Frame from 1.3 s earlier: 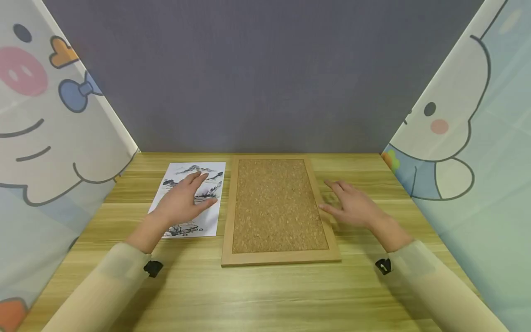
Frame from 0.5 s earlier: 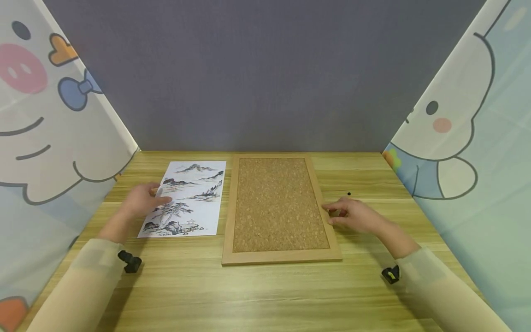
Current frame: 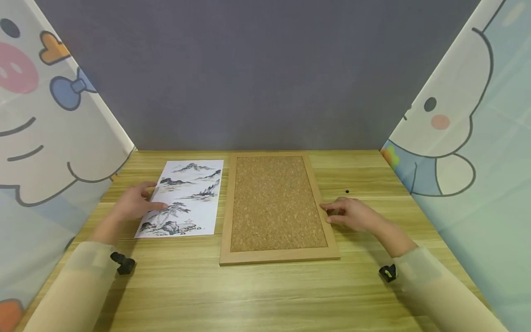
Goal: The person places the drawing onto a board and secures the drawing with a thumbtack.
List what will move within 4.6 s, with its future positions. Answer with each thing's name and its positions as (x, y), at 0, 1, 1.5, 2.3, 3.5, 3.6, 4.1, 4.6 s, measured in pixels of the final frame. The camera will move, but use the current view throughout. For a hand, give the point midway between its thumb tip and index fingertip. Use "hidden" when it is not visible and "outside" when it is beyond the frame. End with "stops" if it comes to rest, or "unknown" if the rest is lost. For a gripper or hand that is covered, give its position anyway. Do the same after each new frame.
ink landscape drawing on white paper: (187, 196) (186, 193) (187, 193) (183, 186) (194, 174) (197, 175) (208, 177) (207, 176)
left hand: (153, 196) (151, 200) (149, 198) (144, 193) (158, 186) (160, 186) (171, 188) (169, 187)
right hand: (325, 217) (326, 217) (326, 217) (325, 216) (326, 216) (326, 217) (326, 217) (309, 209)

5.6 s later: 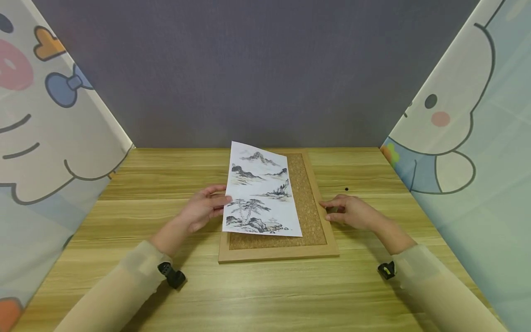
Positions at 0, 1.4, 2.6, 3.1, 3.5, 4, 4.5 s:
ink landscape drawing on white paper: (261, 191) (275, 197) stops
left hand: (226, 195) (241, 200) (237, 203) (237, 203) (232, 202) (228, 203) (220, 206)
right hand: (325, 214) (325, 214) (324, 214) (325, 214) (325, 214) (341, 198) (350, 190)

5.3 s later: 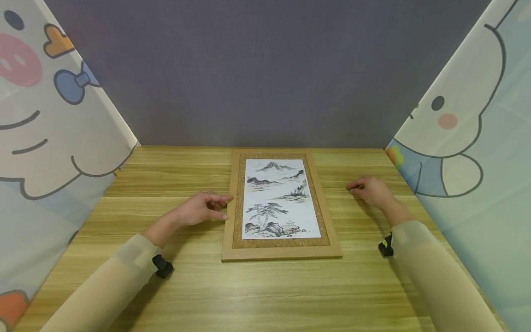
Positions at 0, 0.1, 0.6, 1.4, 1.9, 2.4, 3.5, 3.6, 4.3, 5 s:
small black thumbtack: (348, 188) (348, 188) (342, 185) (320, 179) (307, 179) (300, 176) (289, 167) (287, 165) (283, 159) (278, 158)
right hand: (353, 191) (353, 190) (346, 185) (324, 180) (311, 180) (303, 177) (290, 167) (289, 166) (283, 158) (278, 155)

